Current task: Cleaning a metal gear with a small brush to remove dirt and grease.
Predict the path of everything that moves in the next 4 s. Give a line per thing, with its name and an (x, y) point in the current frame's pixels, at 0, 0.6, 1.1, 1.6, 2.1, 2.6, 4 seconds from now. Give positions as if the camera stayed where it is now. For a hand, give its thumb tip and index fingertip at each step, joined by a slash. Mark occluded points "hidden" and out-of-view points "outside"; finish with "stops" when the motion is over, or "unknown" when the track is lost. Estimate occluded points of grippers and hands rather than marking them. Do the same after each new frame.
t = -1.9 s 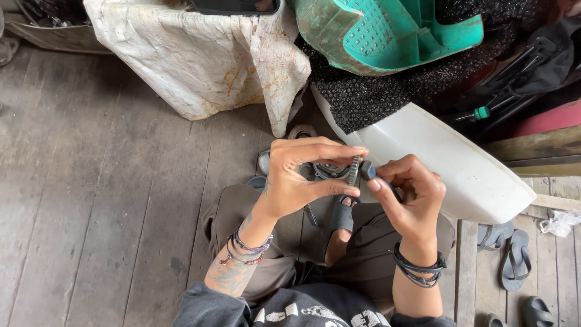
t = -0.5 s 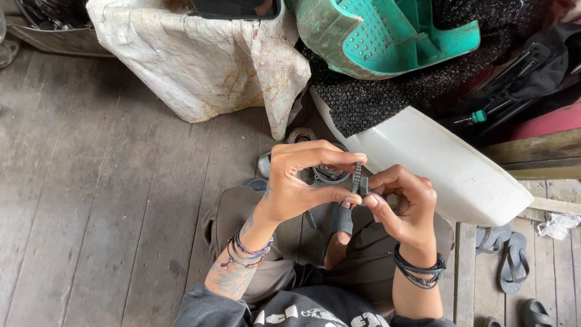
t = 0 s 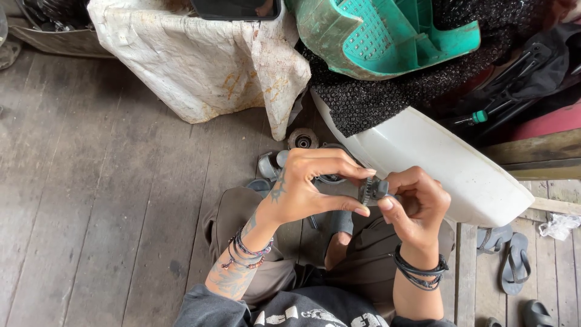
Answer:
small metal gear: (368, 191) (366, 189) (364, 185) (365, 178) (364, 172) (362, 171) (355, 165)
small brush with blue and black handle: (387, 193) (384, 195) (382, 200) (385, 189) (387, 193) (378, 182) (387, 181)
left hand: (371, 213)/(371, 177) (370, 212)/(371, 174) (368, 208)/(370, 171) (371, 198)/(376, 163) (372, 193)/(376, 158) (371, 191)/(374, 154) (355, 169)/(351, 156)
right hand: (379, 198)/(379, 190) (379, 197)/(379, 191) (374, 199)/(377, 193) (378, 187)/(382, 180) (390, 181)/(378, 186) (381, 181)/(378, 183) (376, 179)/(382, 171)

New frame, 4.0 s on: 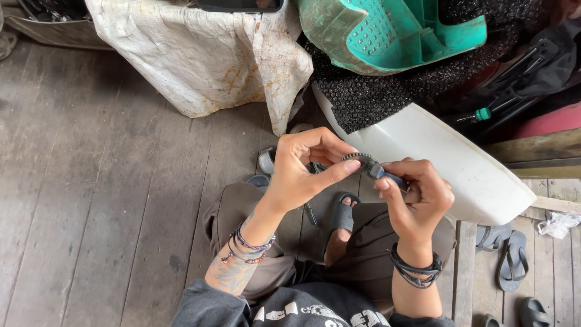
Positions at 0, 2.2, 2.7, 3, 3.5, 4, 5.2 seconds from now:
small metal gear: (358, 162) (368, 175) (368, 175) (367, 176) (360, 210) (406, 267) (371, 212)
small brush with blue and black handle: (390, 178) (409, 190) (410, 190) (408, 191) (405, 220) (478, 280) (401, 214)
right hand: (379, 176)/(385, 168) (376, 176)/(380, 180) (376, 176)/(381, 178) (375, 176)/(381, 178) (372, 206)/(374, 211) (429, 266)/(419, 261) (394, 218)/(403, 207)

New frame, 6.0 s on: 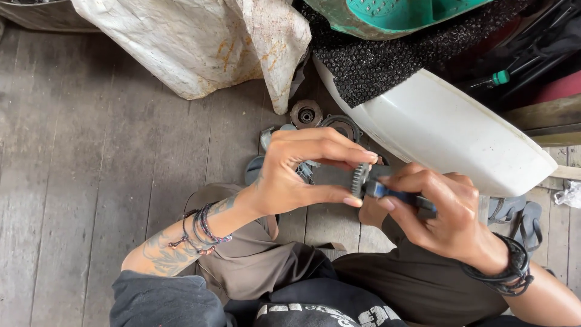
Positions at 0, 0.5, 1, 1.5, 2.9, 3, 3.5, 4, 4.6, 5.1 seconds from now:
small metal gear: (360, 181) (365, 181) (366, 182) (368, 190) (370, 193) (370, 191) (367, 189) (367, 193) stops
small brush with blue and black handle: (396, 194) (398, 200) (401, 195) (400, 200) (401, 210) (403, 191) (400, 205) (400, 215) (403, 210) (400, 221)
left hand: (362, 202)/(371, 160) (365, 204)/(377, 164) (364, 204)/(381, 163) (364, 210)/(382, 170) (365, 215)/(384, 173) (365, 214)/(385, 172) (364, 211)/(381, 170) (363, 216)/(382, 173) stops
right hand: (385, 197)/(395, 189) (383, 200)/(395, 191) (384, 199)/(396, 187) (383, 202)/(396, 195) (388, 208)/(400, 198) (393, 198)/(405, 191) (383, 206)/(398, 202) (383, 213)/(397, 204) (384, 210)/(397, 201) (382, 217)/(392, 209)

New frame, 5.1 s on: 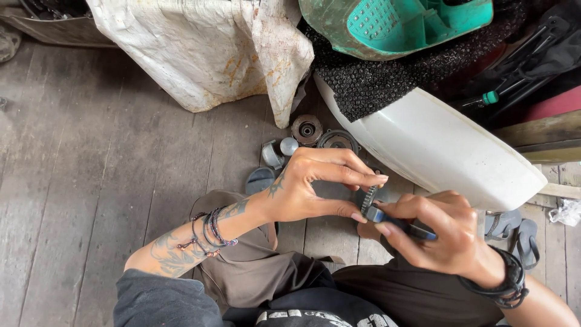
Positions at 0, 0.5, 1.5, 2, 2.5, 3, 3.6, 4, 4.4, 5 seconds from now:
small metal gear: (369, 200) (368, 200) (367, 193) (368, 193) (365, 184) (371, 191) (368, 195) (366, 190) stops
small brush with blue and black handle: (399, 224) (405, 215) (403, 204) (404, 206) (394, 218) (415, 211) (405, 212) stops
left hand: (365, 218)/(382, 181) (366, 218)/(382, 179) (364, 215)/(380, 175) (366, 213)/(382, 175) (358, 202)/(375, 161) (369, 209)/(386, 171) (371, 219)/(378, 176) (364, 216)/(373, 172) (365, 214)/(377, 170) (367, 214)/(380, 169)
right hand: (381, 221)/(391, 214) (385, 211)/(398, 203) (386, 204)/(399, 200) (388, 204)/(401, 200) (378, 217)/(386, 204) (403, 210)/(418, 200) (392, 210)/(404, 202) (388, 213)/(400, 202) (386, 216)/(396, 202) (393, 211)/(405, 201)

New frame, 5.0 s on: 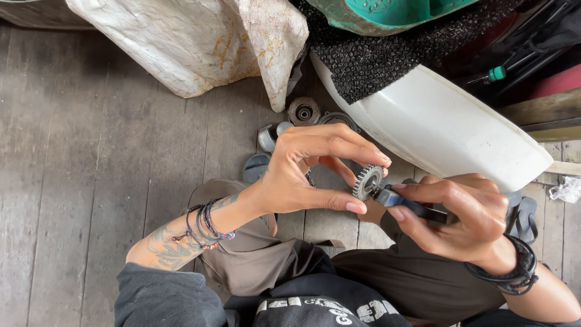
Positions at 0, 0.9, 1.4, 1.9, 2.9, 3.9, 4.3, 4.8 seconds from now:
small brush with blue and black handle: (409, 206) (410, 197) (409, 198) (408, 199) (407, 205) (408, 204) (399, 214) (413, 200)
left hand: (367, 210)/(381, 160) (373, 211)/(390, 168) (374, 209)/(390, 166) (372, 210)/(388, 166) (367, 205)/(386, 169) (371, 206)/(389, 171) (369, 205)/(386, 168) (365, 209)/(385, 166)
right hand: (394, 203)/(407, 191) (392, 199)/(406, 192) (391, 201)/(405, 193) (391, 201)/(406, 193) (388, 208)/(400, 195) (392, 205)/(403, 193) (382, 213)/(392, 200) (397, 203)/(411, 195)

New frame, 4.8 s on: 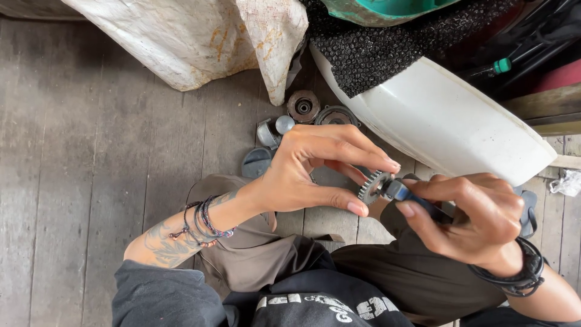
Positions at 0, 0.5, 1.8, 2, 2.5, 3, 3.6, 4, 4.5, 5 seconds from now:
small brush with blue and black handle: (416, 200) (412, 208) (395, 187) (404, 185) (399, 189) (405, 189) (403, 204) (409, 200) (404, 211) (404, 214)
left hand: (366, 211)/(387, 166) (366, 208)/(384, 162) (376, 202)/(385, 160) (377, 203)/(389, 164) (382, 205)/(391, 162) (381, 205)/(390, 166) (380, 209)/(391, 167) (377, 213)/(389, 167) (374, 212)/(390, 167) (372, 210)/(389, 172)
right hand: (399, 202)/(413, 194) (395, 206)/(407, 194) (395, 190)/(405, 188) (401, 189)/(410, 185) (400, 192)/(409, 186) (398, 194)/(410, 186) (393, 205)/(403, 194) (393, 204)/(403, 194) (390, 211)/(398, 199) (388, 212)/(397, 201)

